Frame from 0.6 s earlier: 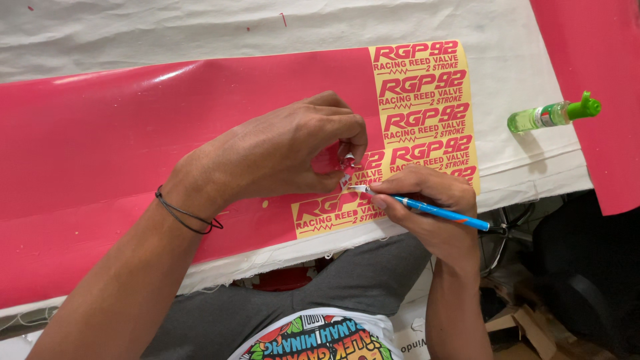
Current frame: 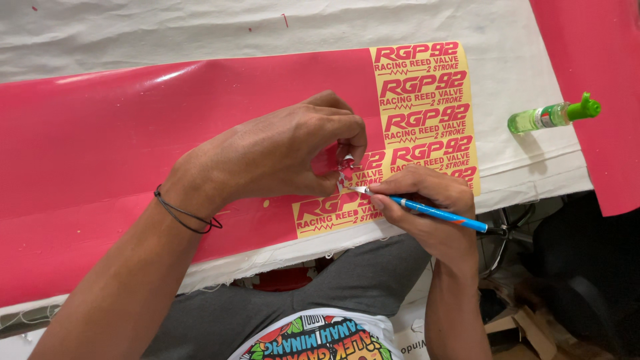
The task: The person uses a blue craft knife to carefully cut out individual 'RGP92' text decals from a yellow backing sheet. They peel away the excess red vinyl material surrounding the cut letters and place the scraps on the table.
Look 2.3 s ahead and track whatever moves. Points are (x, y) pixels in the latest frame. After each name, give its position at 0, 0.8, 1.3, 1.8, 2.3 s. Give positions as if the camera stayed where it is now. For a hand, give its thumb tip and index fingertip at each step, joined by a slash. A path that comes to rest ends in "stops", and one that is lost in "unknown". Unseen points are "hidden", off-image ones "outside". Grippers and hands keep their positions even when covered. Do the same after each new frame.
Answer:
blue craft knife: (421, 208) (418, 204) (415, 204) (418, 203) (438, 225)
clump of red vinyl scraps: (346, 172) (340, 170) (339, 171) (334, 170) (332, 172)
left hand: (328, 177)/(349, 164) (326, 183)/(337, 166) (326, 183)/(337, 167) (321, 184)/(330, 165) (320, 186)/(326, 164)
right hand: (373, 196)/(373, 188) (374, 194)/(376, 183) (371, 194)/(372, 182) (376, 191)/(378, 182) (396, 189)/(394, 186)

